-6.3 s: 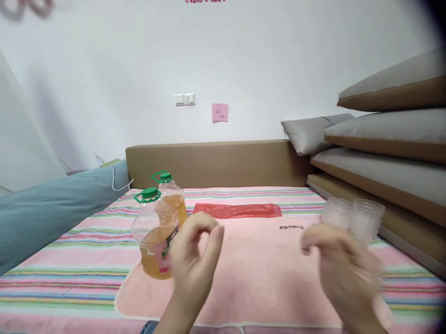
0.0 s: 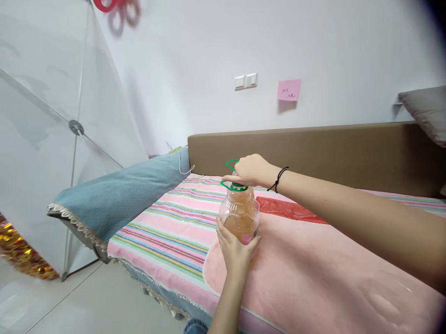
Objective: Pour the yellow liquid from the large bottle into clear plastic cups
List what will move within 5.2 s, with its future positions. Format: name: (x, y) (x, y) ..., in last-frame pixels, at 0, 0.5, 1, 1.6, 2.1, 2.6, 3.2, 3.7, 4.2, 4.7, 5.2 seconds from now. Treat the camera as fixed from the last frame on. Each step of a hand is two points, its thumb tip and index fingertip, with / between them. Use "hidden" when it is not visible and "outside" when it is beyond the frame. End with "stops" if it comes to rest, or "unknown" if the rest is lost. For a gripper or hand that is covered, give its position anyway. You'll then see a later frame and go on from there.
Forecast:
green bottle cap: (239, 180) (237, 181) (238, 180) (238, 177) (237, 176) (249, 166) (261, 225) stops
left hand: (254, 234)/(216, 216) (253, 234)/(217, 214) (253, 234)/(217, 215) (253, 234)/(216, 214) (253, 233)/(216, 215) (254, 234)/(217, 216) (252, 232)/(215, 214) (250, 234)/(215, 216) (250, 233)/(216, 217) (251, 233)/(216, 217) (224, 222)/(211, 214)
right hand: (223, 177)/(241, 179) (227, 179)/(241, 183) (230, 182)/(241, 184) (226, 183)/(244, 185) (238, 185)/(231, 183) (253, 174)/(248, 164) (259, 228)/(265, 216) (261, 219)/(264, 206) (218, 184)/(212, 186) (223, 187)/(214, 192) (259, 202)/(266, 186)

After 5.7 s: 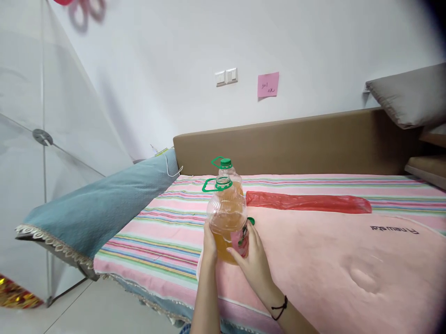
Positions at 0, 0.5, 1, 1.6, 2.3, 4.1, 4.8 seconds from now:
large oil bottle with pink label: (228, 223) (234, 231) (237, 234) (237, 232) (242, 230) outside outside
left hand: (210, 215)/(222, 212) (213, 227)/(218, 231) (218, 241)/(221, 250) (212, 227)/(214, 230) (211, 223)/(225, 228) unknown
right hand: (230, 246)/(245, 220) (244, 250)/(244, 224) (252, 236)/(245, 218) (254, 250)/(265, 234) (241, 250)/(252, 217) unknown

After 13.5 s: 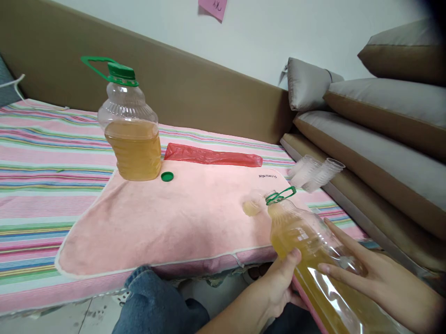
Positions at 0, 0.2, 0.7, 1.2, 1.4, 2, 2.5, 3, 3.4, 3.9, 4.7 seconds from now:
large oil bottle with pink label: (317, 264) (317, 265) (318, 264) (319, 258) (321, 259) (215, 215) (124, 192) (118, 188) (117, 181) (134, 174) (134, 174)
left hand: (296, 248)/(313, 257) (296, 248)/(313, 258) (296, 246)/(311, 253) (307, 243)/(304, 236) (321, 250)/(308, 224) (217, 241)/(186, 186) (118, 196)/(75, 157) (105, 190)/(77, 167) (106, 183)/(63, 167) (171, 198)/(195, 179) (253, 224)/(239, 202)
right hand: (323, 259)/(322, 223) (322, 259)/(322, 223) (323, 257)/(323, 222) (327, 256)/(333, 214) (328, 257)/(337, 212) (223, 245)/(247, 175) (128, 207)/(162, 152) (116, 201)/(156, 156) (245, 169)/(258, 147) (257, 214)/(254, 196) (248, 216)/(247, 197)

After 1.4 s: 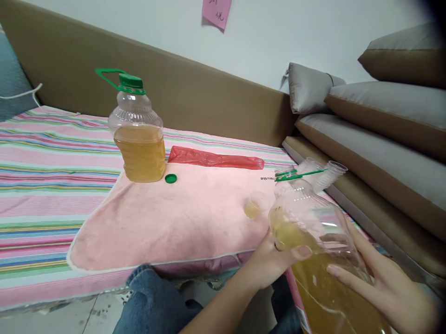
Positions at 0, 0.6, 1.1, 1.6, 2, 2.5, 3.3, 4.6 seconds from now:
large oil bottle with pink label: (321, 260) (217, 215) (132, 192) (126, 189) (125, 182) (143, 176) stops
left hand: (318, 249)/(308, 226) (217, 237)/(189, 187) (127, 196)/(90, 160) (115, 190)/(90, 168) (116, 184)/(78, 168) (176, 197)/(197, 180) (253, 224)/(240, 203) (91, 251)/(23, 313)
right hand: (327, 258)/(337, 214) (223, 242)/(248, 177) (136, 206)/(167, 155) (124, 201)/(161, 159) (246, 171)/(259, 150) (258, 215)/(255, 198) (250, 217)/(249, 199) (249, 218)/(251, 201)

